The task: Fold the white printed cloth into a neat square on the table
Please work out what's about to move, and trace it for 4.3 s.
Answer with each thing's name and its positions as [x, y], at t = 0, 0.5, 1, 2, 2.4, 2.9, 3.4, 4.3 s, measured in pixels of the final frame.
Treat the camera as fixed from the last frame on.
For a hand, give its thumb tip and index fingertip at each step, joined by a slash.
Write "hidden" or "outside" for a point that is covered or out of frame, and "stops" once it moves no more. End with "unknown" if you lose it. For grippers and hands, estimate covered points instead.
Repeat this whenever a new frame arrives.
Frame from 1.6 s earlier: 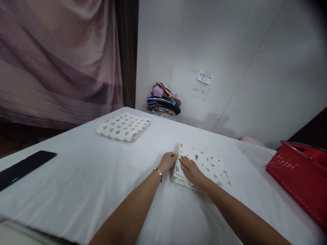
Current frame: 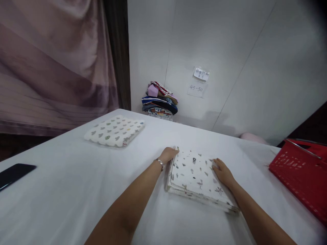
white printed folded cloth: [198, 177] [198, 177] [198, 176] [204, 179] [203, 180] [202, 179] [196, 180] [191, 180]
left hand: [178, 152]/[176, 156] [176, 152]/[175, 155] [177, 153]/[175, 155] [173, 177]/[173, 175] [172, 179]/[171, 175] [173, 174]/[170, 177] [171, 177]/[171, 176] [170, 177]/[170, 179]
right hand: [214, 166]/[213, 160] [215, 167]/[214, 161] [206, 165]/[208, 158] [172, 182]/[175, 182] [177, 180]/[175, 184] [174, 188]/[169, 188] [180, 156]/[175, 152] [175, 155]/[172, 157]

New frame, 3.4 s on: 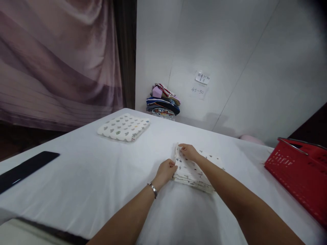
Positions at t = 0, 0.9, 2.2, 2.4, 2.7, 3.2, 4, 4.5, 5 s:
left hand: [176, 167]/[175, 166] [174, 167]/[175, 168] [173, 169]/[174, 171] [172, 169]/[174, 171] [173, 169]/[173, 170] [174, 170]/[175, 171] [178, 166]/[179, 164] [181, 170]/[182, 174] [177, 164]/[175, 160]
right hand: [183, 150]/[178, 146] [178, 150]/[175, 151] [179, 150]/[177, 152] [178, 150]/[176, 152] [177, 151]/[178, 145] [177, 148]/[178, 145] [176, 153]/[177, 145] [196, 166]/[195, 157] [226, 175]/[229, 169]

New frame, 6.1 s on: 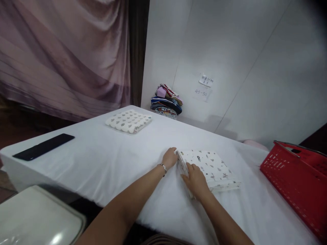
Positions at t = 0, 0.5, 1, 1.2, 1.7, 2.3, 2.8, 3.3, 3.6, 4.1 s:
left hand: [177, 155]/[177, 150] [177, 153]/[179, 152] [177, 154]/[179, 151] [177, 155]/[178, 149] [180, 158]/[179, 150] [182, 164]/[179, 167] [183, 168]/[180, 170] [182, 164]/[179, 168] [183, 164]/[179, 168] [176, 154]/[176, 151]
right hand: [185, 174]/[186, 164] [194, 187]/[190, 176] [198, 183]/[193, 174] [196, 183]/[192, 173] [195, 176]/[192, 168] [195, 176]/[192, 167] [189, 171]/[189, 169] [192, 170]/[189, 170] stops

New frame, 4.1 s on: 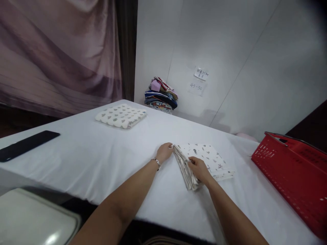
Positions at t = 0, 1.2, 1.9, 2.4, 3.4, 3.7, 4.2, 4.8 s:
right hand: [189, 162]/[186, 163] [187, 166]/[186, 167] [189, 182]/[185, 174] [192, 171]/[188, 173] [182, 152]/[179, 154] stops

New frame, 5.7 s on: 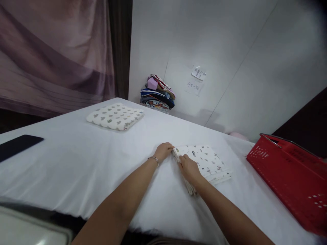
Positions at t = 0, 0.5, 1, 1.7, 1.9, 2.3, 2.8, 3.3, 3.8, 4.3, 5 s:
white printed folded cloth: [201, 165] [204, 165] [208, 165] [202, 161] [201, 160] [199, 160] [201, 163] [205, 170] [201, 170] stops
left hand: [172, 149]/[176, 149] [175, 150]/[178, 151] [191, 160]/[193, 159] [204, 189]/[209, 180] [204, 188]/[209, 180] [205, 191]/[209, 180] [201, 200]/[209, 183] [187, 186]/[191, 178] [195, 169]/[189, 158] [191, 156]/[184, 146] [185, 155]/[180, 145]
right hand: [180, 162]/[180, 161] [187, 177]/[186, 176] [193, 191]/[190, 186] [208, 169]/[207, 161] [214, 166]/[212, 160] [226, 166]/[227, 167] [224, 169]/[225, 171] [227, 184]/[229, 187] [209, 171]/[209, 162] [208, 168]/[209, 160] [219, 168]/[221, 162]

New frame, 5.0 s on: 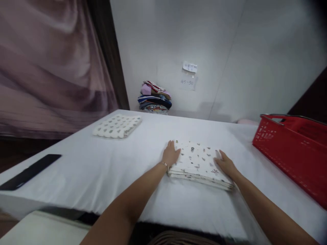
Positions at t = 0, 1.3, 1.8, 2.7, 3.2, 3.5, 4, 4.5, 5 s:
white printed folded cloth: [198, 163] [194, 163] stops
left hand: [180, 149]/[174, 142] [179, 169]/[180, 164] [179, 173]/[181, 170] [173, 169]/[175, 169] [175, 168]/[178, 170] [179, 170]/[181, 171] [178, 170]/[181, 172] stops
right hand: [215, 157]/[219, 150] [209, 177]/[205, 173] [202, 178]/[197, 175] [202, 176]/[198, 176] [190, 172]/[189, 173] [191, 169]/[191, 175] [193, 171]/[187, 171] [189, 171]/[186, 171] [193, 175]/[190, 177]

